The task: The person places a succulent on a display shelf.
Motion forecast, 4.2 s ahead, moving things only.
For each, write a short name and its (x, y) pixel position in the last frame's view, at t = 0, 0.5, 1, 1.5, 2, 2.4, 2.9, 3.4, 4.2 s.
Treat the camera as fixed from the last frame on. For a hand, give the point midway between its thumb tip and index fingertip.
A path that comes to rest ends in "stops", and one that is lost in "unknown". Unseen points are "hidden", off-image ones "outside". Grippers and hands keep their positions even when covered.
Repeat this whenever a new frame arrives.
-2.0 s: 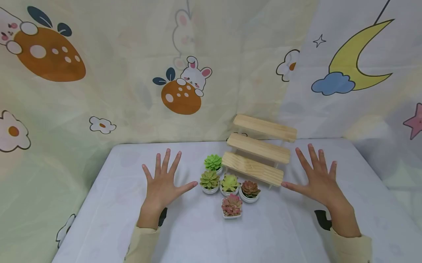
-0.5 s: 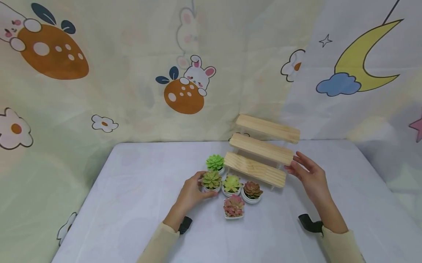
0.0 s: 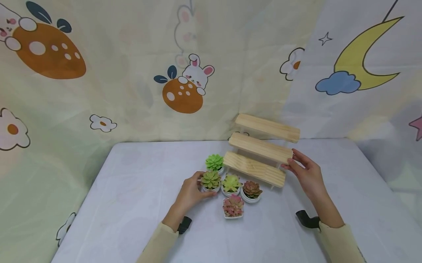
olive green succulent in round white pot: (211, 182) (211, 182) (209, 181) (211, 176) (217, 160) (224, 147) (235, 132) (246, 121) (251, 113)
left hand: (213, 185) (213, 185) (212, 184) (213, 180) (219, 163) (226, 150) (237, 135) (247, 123) (253, 114)

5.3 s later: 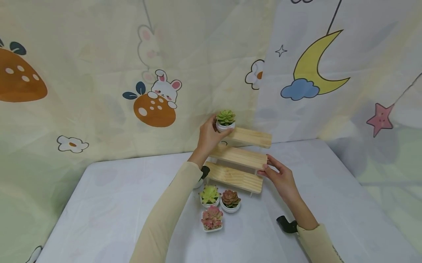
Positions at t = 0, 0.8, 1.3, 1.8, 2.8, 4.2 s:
left hand: (228, 121) (221, 127) (208, 137) (199, 153) (195, 175) (195, 179)

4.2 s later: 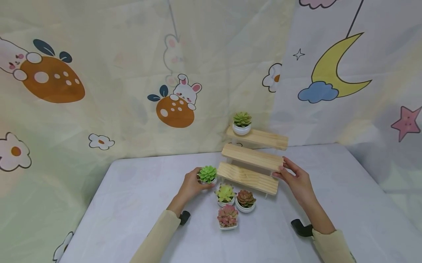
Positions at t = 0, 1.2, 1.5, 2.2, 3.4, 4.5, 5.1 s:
bright green succulent in round white pot: (208, 176) (205, 170) (207, 168) (214, 164) (242, 147) (268, 132) (271, 130)
left hand: (211, 178) (210, 172) (211, 170) (219, 166) (246, 150) (269, 132) (274, 132)

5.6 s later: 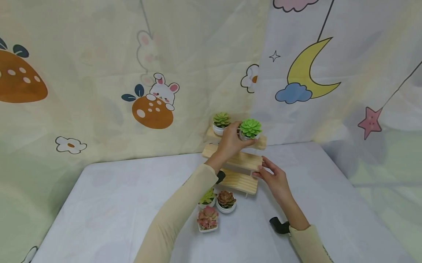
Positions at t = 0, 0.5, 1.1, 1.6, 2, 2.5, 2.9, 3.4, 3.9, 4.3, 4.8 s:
left hand: (253, 131) (253, 131) (252, 130) (252, 128) (252, 130) (249, 133) (247, 136) (242, 142) (232, 150) (223, 157) (212, 169)

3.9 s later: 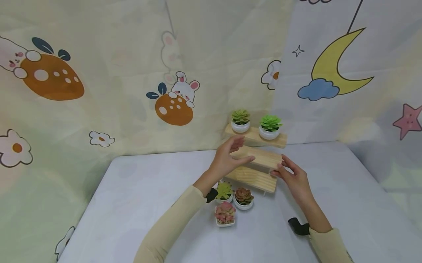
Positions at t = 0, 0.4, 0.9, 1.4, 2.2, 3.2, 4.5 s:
left hand: (251, 148) (242, 155) (230, 166) (220, 177) (220, 192) (224, 194) (223, 190)

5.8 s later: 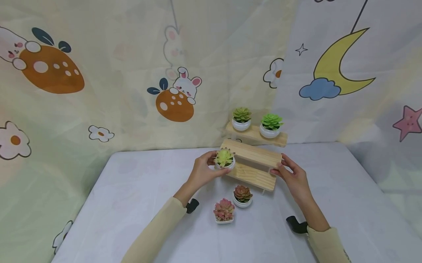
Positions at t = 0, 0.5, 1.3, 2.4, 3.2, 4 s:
pale yellow-green succulent in round white pot: (225, 159) (227, 148) (234, 143) stops
left hand: (227, 162) (229, 151) (236, 144) (238, 143) (227, 162) (224, 206)

